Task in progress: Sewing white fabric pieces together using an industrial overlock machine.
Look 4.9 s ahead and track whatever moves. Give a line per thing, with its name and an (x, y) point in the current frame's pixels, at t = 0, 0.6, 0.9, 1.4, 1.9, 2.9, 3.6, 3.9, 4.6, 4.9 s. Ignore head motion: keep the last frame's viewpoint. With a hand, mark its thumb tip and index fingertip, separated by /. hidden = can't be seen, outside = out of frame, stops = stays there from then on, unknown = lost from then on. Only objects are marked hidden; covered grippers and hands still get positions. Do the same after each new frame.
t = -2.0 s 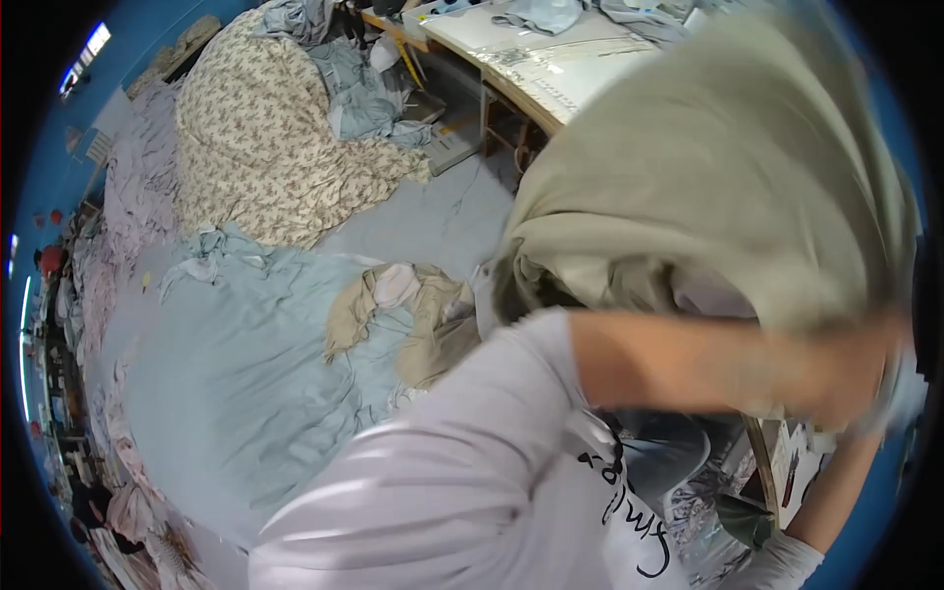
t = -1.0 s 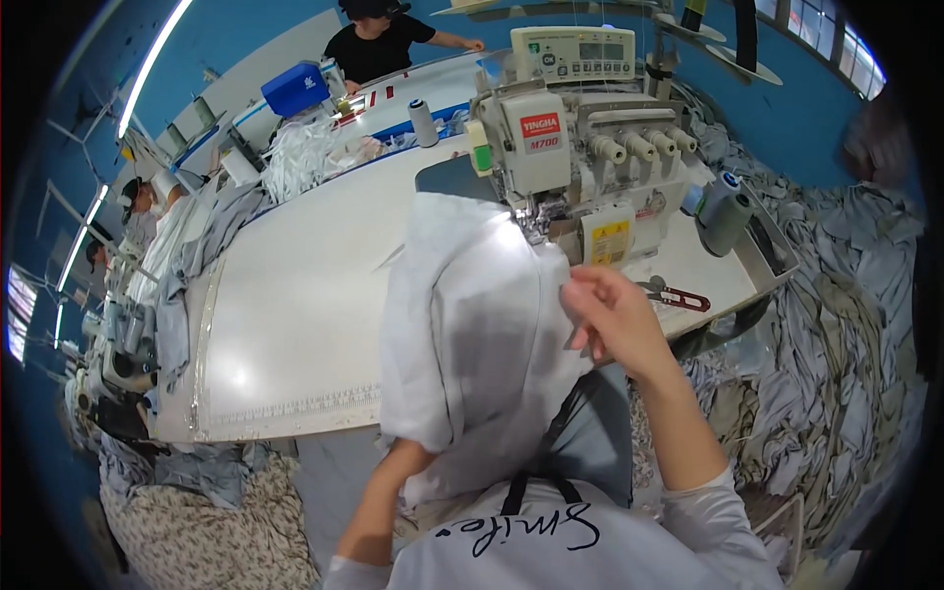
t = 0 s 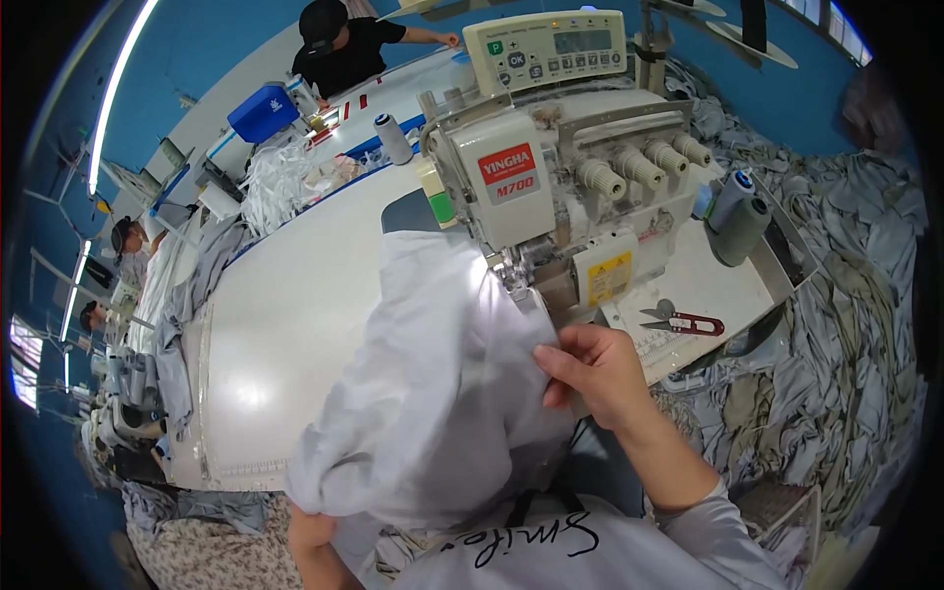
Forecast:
large white fabric with olive underside: (431, 391) (394, 361) (381, 342) (357, 307) (343, 304) (386, 330) (405, 343) (390, 315) (410, 345) (400, 329)
left hand: (340, 493)/(317, 461) (214, 359)/(221, 339) (189, 271)/(211, 254) (176, 136)/(202, 140) (155, 82)/(170, 95) (238, 200)/(211, 190) (284, 282)/(285, 253) (255, 164)/(256, 144) (340, 327)/(332, 314) (277, 203)/(270, 196)

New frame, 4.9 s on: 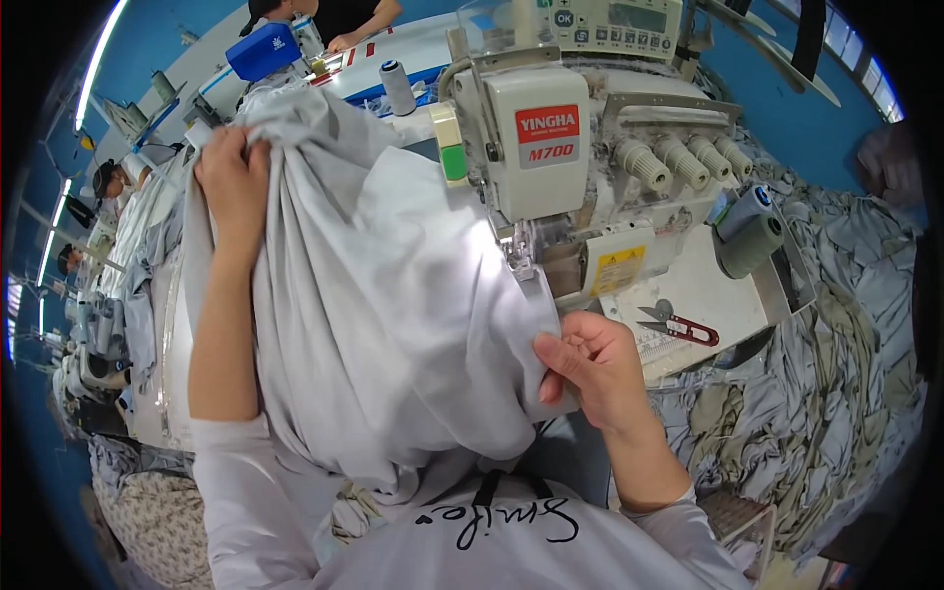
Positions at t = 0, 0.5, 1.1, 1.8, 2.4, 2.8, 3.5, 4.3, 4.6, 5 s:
large white fabric with olive underside: (381, 295) (395, 309) (385, 299) (358, 260) (349, 271) (367, 251) (335, 239) (306, 295) (318, 286) (327, 298)
left hand: (259, 143)/(253, 134) (360, 325)/(353, 277) (282, 182)/(282, 169) (240, 52)/(239, 42) (494, 385)/(547, 335) (489, 366)/(514, 349) (461, 274)/(479, 255) (404, 335)/(445, 295) (408, 354)/(451, 310) (445, 363)/(507, 310)
right hand: (542, 338)/(550, 357) (535, 341)/(544, 362) (550, 341)/(547, 345) (546, 344)/(542, 343) (550, 334)/(543, 345) (543, 335)/(547, 347) (493, 473)/(522, 462) (543, 428)/(566, 393) (507, 448)/(522, 448) (528, 397)/(528, 365)

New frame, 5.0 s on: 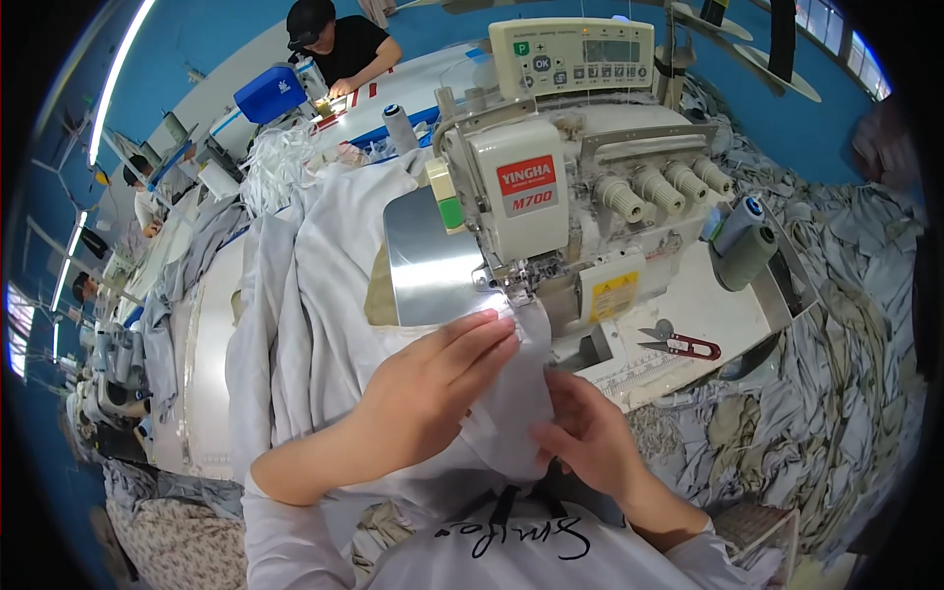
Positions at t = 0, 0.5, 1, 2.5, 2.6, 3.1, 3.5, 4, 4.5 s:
large white fabric with olive underside: (347, 332) (350, 334) (426, 344) (340, 418) (348, 419) (409, 324) (262, 496) (408, 433) (398, 452)
left hand: (457, 389)/(511, 339) (462, 382)/(517, 331) (471, 361)/(438, 272) (400, 533)/(372, 508) (428, 523)/(406, 504) (353, 511)/(352, 511) (316, 582)/(326, 561) (481, 541)/(479, 522) (588, 577)/(613, 571)
right hand: (536, 419)/(536, 389) (545, 393)/(542, 402) (541, 377)/(542, 381) (395, 513)/(383, 511) (427, 502)/(372, 488) unknown

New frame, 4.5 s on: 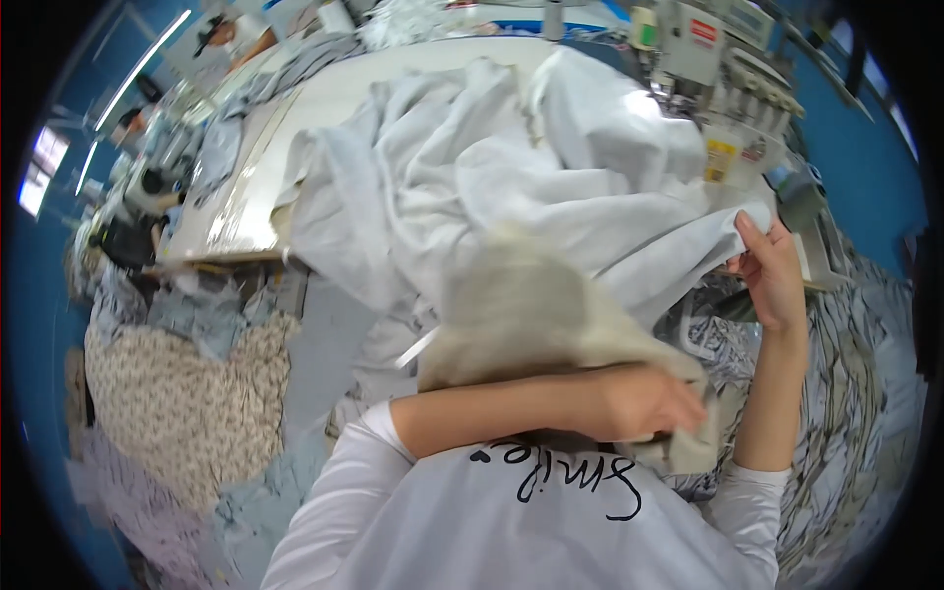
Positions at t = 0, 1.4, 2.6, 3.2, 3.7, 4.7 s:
large white fabric with olive underside: (509, 221) (534, 177) (592, 157) (566, 111) (564, 91) (528, 84)
left hand: (650, 427)/(681, 417) (422, 245)/(419, 228) (398, 136)/(405, 162) (382, 14)/(389, 19) outside outside
right hand: (743, 221)/(733, 221) (661, 180)/(653, 189) (660, 178)/(661, 191) (661, 179)/(664, 194) (658, 181)/(666, 195) (656, 191)/(662, 199)

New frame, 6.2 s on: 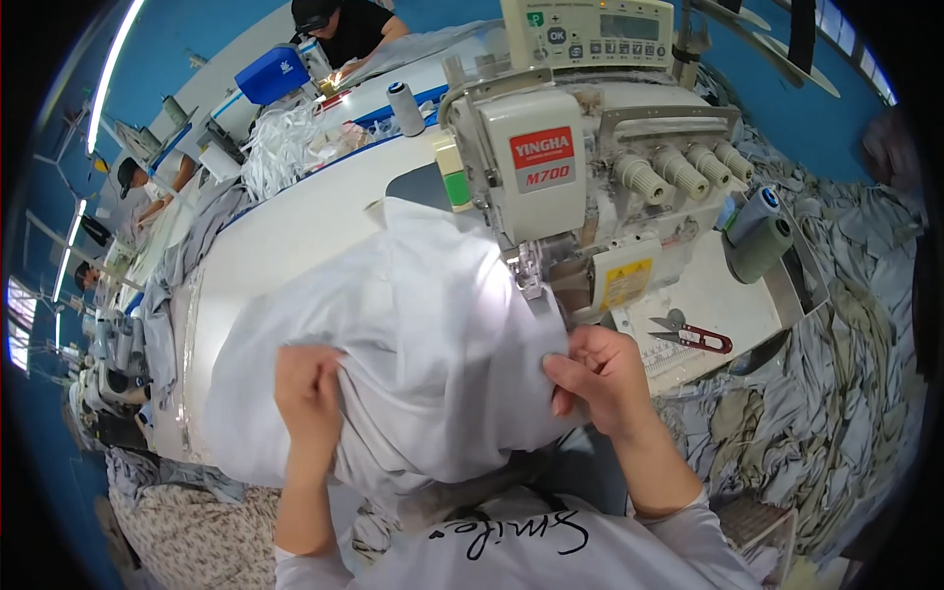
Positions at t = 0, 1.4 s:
left hand: (340, 369)/(339, 359) (316, 322)/(317, 303)
right hand: (543, 363)/(573, 375) (546, 360)/(552, 367)

